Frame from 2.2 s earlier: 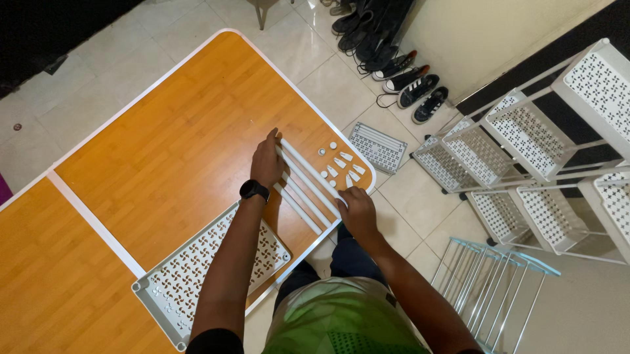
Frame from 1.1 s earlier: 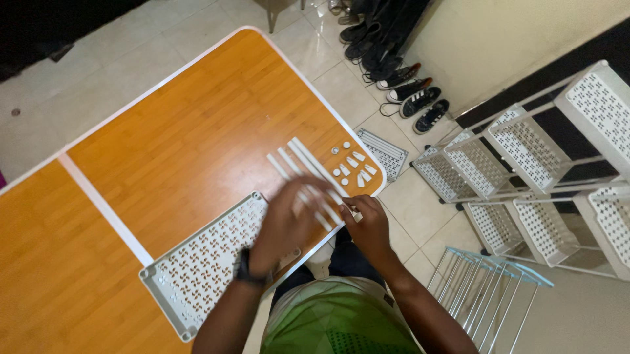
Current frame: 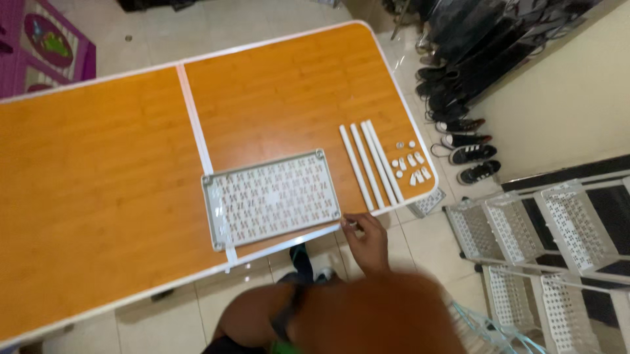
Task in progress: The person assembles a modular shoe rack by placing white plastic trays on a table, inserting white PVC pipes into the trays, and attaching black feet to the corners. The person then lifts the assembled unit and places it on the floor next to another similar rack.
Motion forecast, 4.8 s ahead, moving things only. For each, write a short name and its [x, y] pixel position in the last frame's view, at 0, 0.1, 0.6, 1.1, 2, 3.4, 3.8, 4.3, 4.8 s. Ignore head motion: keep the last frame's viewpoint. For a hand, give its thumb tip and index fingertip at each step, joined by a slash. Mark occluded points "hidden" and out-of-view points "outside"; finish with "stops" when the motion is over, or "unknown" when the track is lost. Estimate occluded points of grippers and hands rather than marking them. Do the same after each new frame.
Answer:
white perforated plastic tray: [273, 199] [273, 199] [273, 199] [279, 197] [273, 128] [290, 125] stops
pair of white PVC pipes: [362, 167] [362, 167] [362, 167] [362, 167] [362, 167] [362, 167] [352, 154] [359, 164] [349, 155]
left hand: [379, 270]/[390, 284] [316, 239]/[333, 251] [194, 255]/[197, 254] [231, 233]/[224, 225] [222, 100]/[214, 90] [266, 131]/[258, 117] [344, 183]/[342, 175] [355, 188]/[354, 170] [346, 181]/[341, 159]
right hand: [344, 222]/[346, 216] [343, 246]/[350, 223] [345, 212]/[353, 199] [340, 205]/[342, 194] [296, 181]/[309, 178] [348, 170]/[354, 165] [362, 169]/[365, 165] [364, 174]/[365, 172] [352, 167]/[352, 165]

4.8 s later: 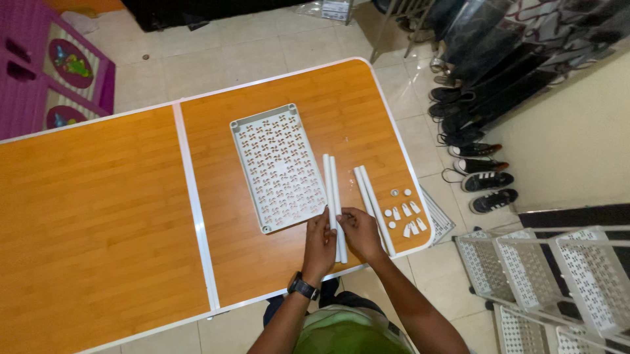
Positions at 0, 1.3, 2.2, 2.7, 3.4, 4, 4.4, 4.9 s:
pair of white PVC pipes: [335, 206] [275, 176] [249, 178] stops
pair of white PVC pipes: [374, 208] [374, 208] [362, 213] [339, 204] [293, 165] [286, 170] [271, 173] [262, 175]
left hand: [332, 232]/[327, 208] [284, 195]/[268, 177] [361, 233]/[358, 210] [339, 224]/[329, 197] [295, 180]/[290, 164] [276, 195]/[277, 171] [270, 197]/[265, 178] [276, 209]/[267, 186]
right hand: [338, 217]/[340, 213] [304, 193]/[307, 184] [366, 220]/[371, 213] [341, 211]/[343, 204] [301, 172]/[300, 160] [294, 178]/[296, 168] [282, 182]/[282, 170] [285, 192]/[288, 174]

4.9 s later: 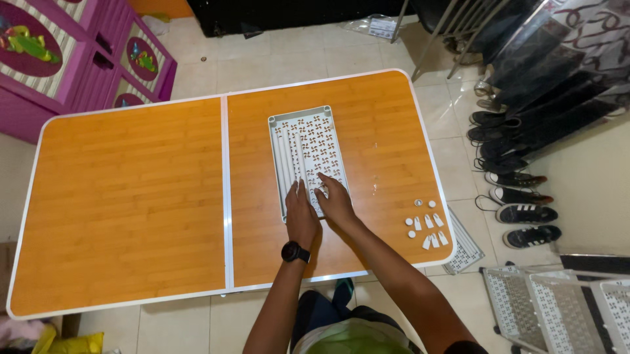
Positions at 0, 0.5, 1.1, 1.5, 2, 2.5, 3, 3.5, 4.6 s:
pair of white PVC pipes: [298, 170] [304, 188] stops
white perforated tray with four pipes: [465, 247] [465, 247] [465, 247] [465, 247] [465, 247] [465, 247] [467, 231] [475, 228] [543, 276]
left hand: [306, 204]/[301, 182] [358, 264]/[359, 236] [429, 344]/[447, 320] [501, 351]/[518, 326] [480, 258]/[484, 237] [456, 216]/[463, 201] [438, 206]/[448, 200] [442, 201]/[455, 194] [483, 223]/[509, 212]
right hand: [316, 190]/[321, 174] [377, 242]/[386, 225] [450, 331]/[459, 321] outside/[530, 347] [523, 295]/[530, 289] [497, 260]/[499, 256] [488, 263]/[487, 264] [496, 265]/[495, 266] [570, 336]/[568, 335]

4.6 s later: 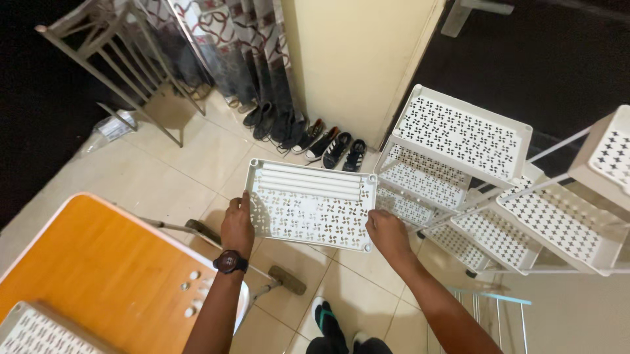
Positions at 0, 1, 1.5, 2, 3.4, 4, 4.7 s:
white perforated tray with four pipes: [311, 205] [214, 351] outside outside outside outside outside
left hand: [241, 218]/[244, 191] outside outside outside outside outside outside
right hand: [370, 218]/[371, 219] outside outside outside outside outside outside

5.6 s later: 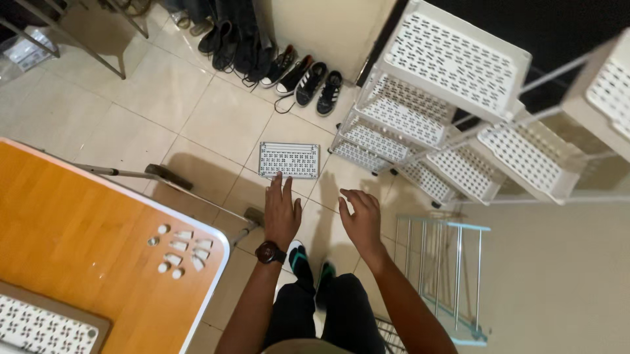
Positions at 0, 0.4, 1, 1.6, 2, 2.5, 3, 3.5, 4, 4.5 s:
white perforated tray with four pipes: [289, 160] [289, 160] [289, 147] [291, 151] [292, 147] [296, 146] [290, 175] [265, 250] [195, 340] outside
left hand: [298, 200]/[288, 178] [270, 159]/[261, 147] [257, 161]/[254, 149] [252, 160]/[256, 149] [246, 154]/[250, 141] [238, 148]/[243, 131] [215, 181]/[220, 161] [186, 283]/[183, 261] outside outside
right hand: [340, 198]/[343, 191] [332, 152]/[332, 150] [319, 151]/[317, 146] [327, 157]/[327, 157] [329, 158]/[328, 159] [340, 166]/[340, 167] [349, 193]/[349, 189] [336, 245]/[334, 241] [266, 320]/[265, 316] outside

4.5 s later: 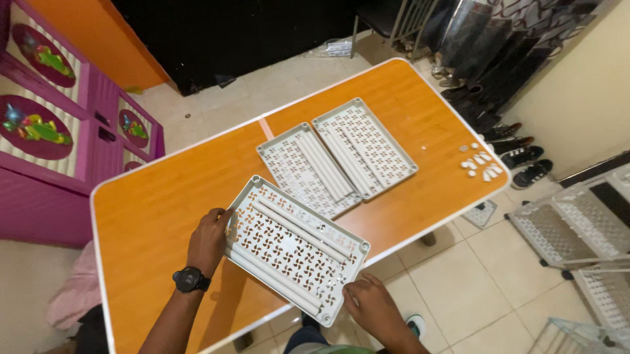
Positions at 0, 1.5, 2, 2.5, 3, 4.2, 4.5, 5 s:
white perforated tray with four pipes: [294, 250] [251, 216] [242, 199] [242, 199] [242, 199] hidden hidden hidden
white perforated tray with black feet: [480, 213] [480, 213] [480, 213] [480, 213] [480, 213] [480, 213] [480, 213] [482, 197]
left hand: [219, 231]/[230, 209] [210, 182]/[220, 174] [225, 166]/[235, 154] [387, 193]/[402, 170] [508, 234]/[527, 213] [484, 174]/[484, 161] [459, 180]/[461, 170] [450, 183]/[458, 175]
right hand: [344, 292]/[347, 294] [271, 273]/[271, 274] [285, 255]/[286, 244] [429, 257]/[433, 247] [547, 292]/[553, 284] [537, 198]/[539, 194] [515, 205]/[517, 203] [511, 214]/[517, 210]

